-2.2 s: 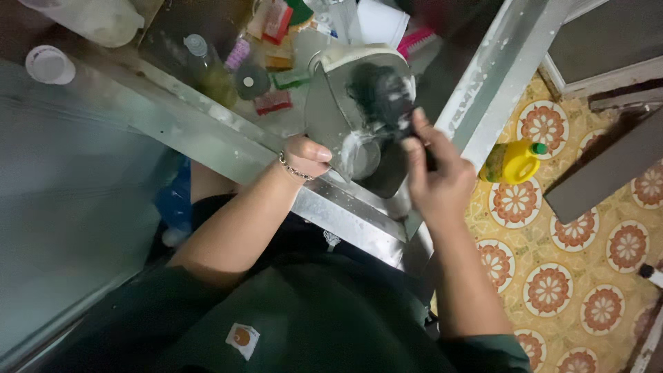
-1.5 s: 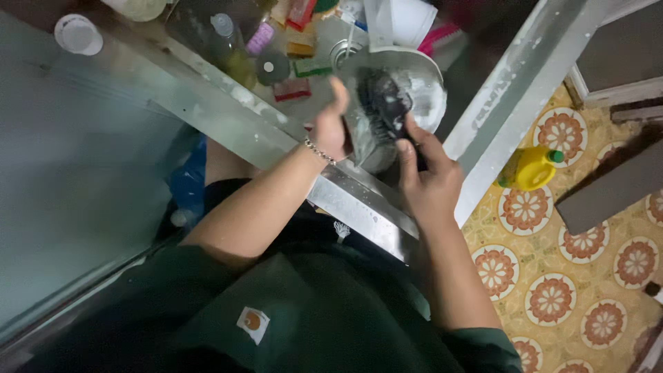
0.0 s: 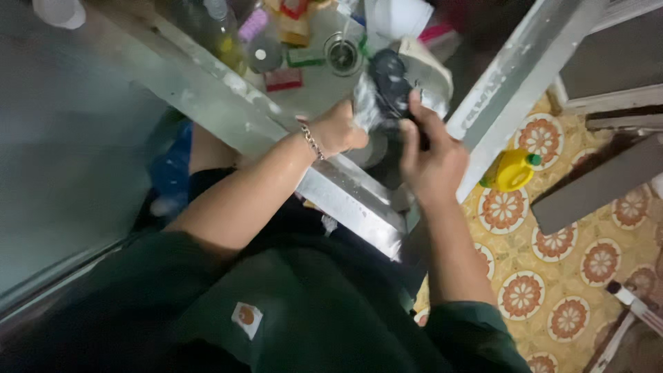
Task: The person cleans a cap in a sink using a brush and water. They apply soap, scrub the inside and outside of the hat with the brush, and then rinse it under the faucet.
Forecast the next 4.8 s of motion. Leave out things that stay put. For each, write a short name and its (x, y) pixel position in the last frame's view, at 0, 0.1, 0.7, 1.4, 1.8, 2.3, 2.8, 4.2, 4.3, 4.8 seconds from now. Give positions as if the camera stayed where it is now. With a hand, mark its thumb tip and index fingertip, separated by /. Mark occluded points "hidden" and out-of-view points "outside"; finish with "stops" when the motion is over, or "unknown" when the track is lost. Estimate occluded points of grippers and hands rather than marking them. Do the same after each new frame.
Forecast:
grey and cream mesh cap: (406, 88) (413, 88) (405, 67) (362, 82) (368, 85) (369, 81) (372, 89) (359, 78) (359, 83) (364, 88)
black scrub brush: (392, 85) (364, 90) (389, 80) (389, 84) (438, 62) (366, 92) (428, 69) (450, 89) (447, 91) (449, 95)
left hand: (373, 128)/(371, 128) (375, 129)/(374, 128) (381, 123)/(389, 101) (328, 117)/(341, 91) (333, 126)/(352, 101) (335, 126)/(363, 95) (337, 112)/(373, 78) (285, 107)/(305, 79) (280, 109)/(299, 80) (291, 113)/(310, 79)
right hand: (402, 126)/(406, 108) (383, 129)/(387, 112) (405, 120)/(410, 103) (397, 120)/(404, 105) (426, 106)/(429, 94) (384, 129)/(390, 111) (424, 117)/(430, 102) (449, 131)/(459, 110) (447, 134)/(457, 113) (448, 139)/(456, 120)

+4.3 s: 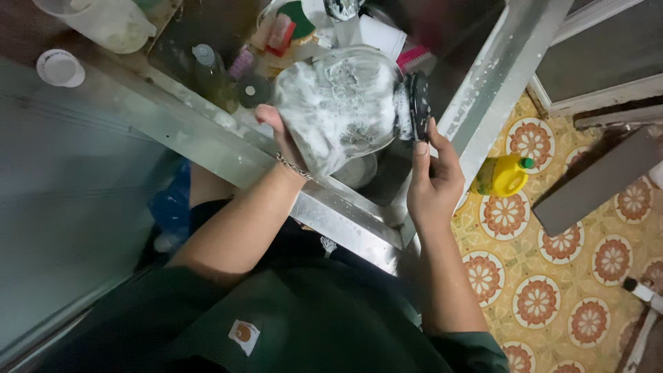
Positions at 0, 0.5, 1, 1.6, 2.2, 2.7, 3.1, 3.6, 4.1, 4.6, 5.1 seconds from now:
grey and cream mesh cap: (339, 106) (344, 110) (348, 105) (329, 83) (342, 66) (341, 46) (359, 37) (377, 31) (394, 32) (405, 35) (400, 27)
black scrub brush: (416, 107) (413, 110) (411, 107) (368, 162) (361, 172) stops
left hand: (267, 137)/(283, 109) (276, 140)/(292, 106) (306, 125)/(321, 82) (311, 127)/(317, 111) (319, 75)/(314, 70) (329, 59)/(322, 69) (318, 60)/(308, 60) (330, 58)/(320, 36) (350, 56)/(344, 50) (358, 47)/(355, 40) (383, 67)/(380, 62)
right hand: (425, 145)/(431, 125) (425, 150)/(430, 132) (424, 148)/(427, 132) (378, 179)/(377, 167) (364, 87)/(355, 94) (372, 66)/(373, 66) (393, 60)/(389, 49) (401, 71)/(402, 49) (414, 70)/(418, 52) (427, 59)/(431, 46) (406, 62)/(404, 44)

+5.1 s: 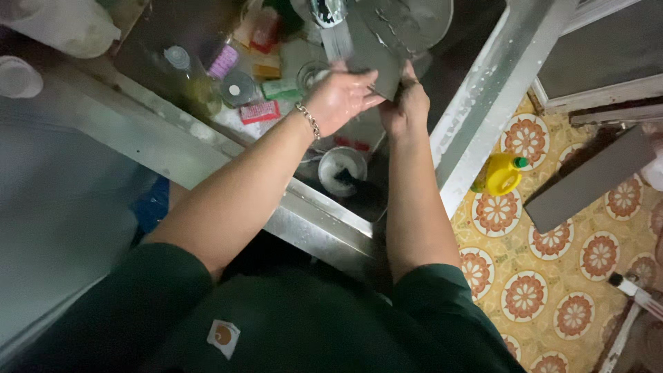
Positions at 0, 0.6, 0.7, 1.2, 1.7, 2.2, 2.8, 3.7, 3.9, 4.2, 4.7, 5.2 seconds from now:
grey and cream mesh cap: (394, 31) (413, 32) (414, 32) (403, 39) (363, 28) (358, 25) (352, 36) (347, 41) (346, 43) (342, 42) (344, 41) (321, 40)
small red brush: (351, 144) (351, 144) (351, 144) (351, 144) (340, 141) (356, 116) (403, 44) (407, 45) (413, 49) (408, 51) (411, 52) (435, 48)
left hand: (374, 77)/(371, 71) (391, 90)/(385, 68) (388, 87)/(386, 66) (360, 45)/(369, 33) (334, 52)/(339, 35) (360, 49)/(341, 38) (370, 43)/(349, 38) (371, 44)/(365, 41) (366, 48)/(359, 41) (365, 49)/(355, 45) (364, 51)/(350, 46) (345, 54)/(345, 42)
right hand: (399, 66)/(397, 48) (421, 58)/(416, 45) (421, 59)/(416, 46) (413, 65)/(407, 60) (336, 133)/(353, 134) (351, 108)/(363, 97) (396, 65)/(410, 38) (401, 63)/(412, 37) (399, 63)/(409, 40) (395, 64)/(406, 39) (394, 63)/(403, 38) (429, 51)/(445, 30)

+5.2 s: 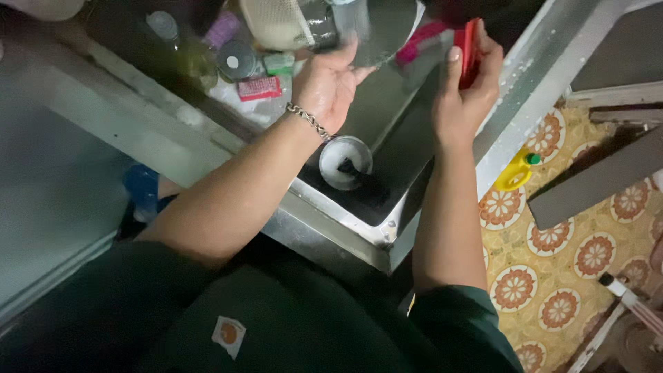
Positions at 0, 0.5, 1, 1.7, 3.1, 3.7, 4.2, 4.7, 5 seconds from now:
grey and cream mesh cap: (331, 23) (322, 34) (325, 43) (322, 59) (431, 52) (421, 47) (416, 41) (409, 31) (399, 32)
small red brush: (466, 50) hidden hidden hidden (323, 121) stops
left hand: (357, 43)/(359, 26) (352, 63)/(342, 54) (350, 86)/(331, 60) outside (358, 7)/(359, 18) (348, 43)/(347, 16) (345, 40)/(342, 37) (346, 51)/(346, 35) (361, 56)/(348, 22)
right hand: (457, 51)/(478, 25) (427, 49)/(418, 52) (345, 119)/(359, 90) (366, 99)/(363, 99) (472, 124)/(471, 119) (479, 116)/(495, 107) (465, 114)/(467, 119) (454, 107)/(463, 111) (441, 108)/(450, 113)

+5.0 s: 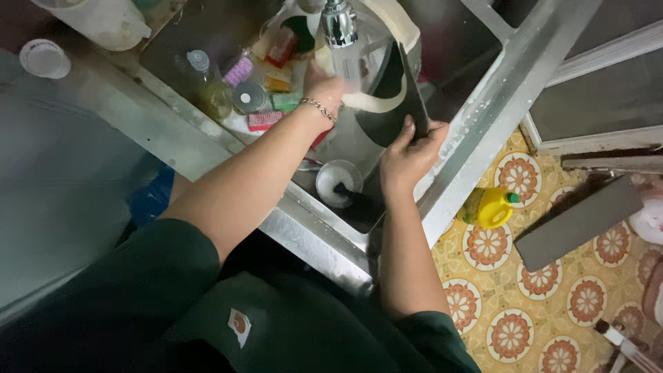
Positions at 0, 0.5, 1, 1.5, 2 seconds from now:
grey and cream mesh cap: (381, 67) (394, 71) (396, 85) (401, 86) (383, 76)
left hand: (352, 87)/(342, 61) (348, 78)/(339, 63) (347, 92)/(345, 73) (341, 100)/(342, 72) (335, 73)/(336, 78)
right hand: (415, 124)/(422, 127) (430, 127)/(433, 135) (434, 144)/(442, 155) (433, 147)/(437, 160) (418, 138)/(423, 148)

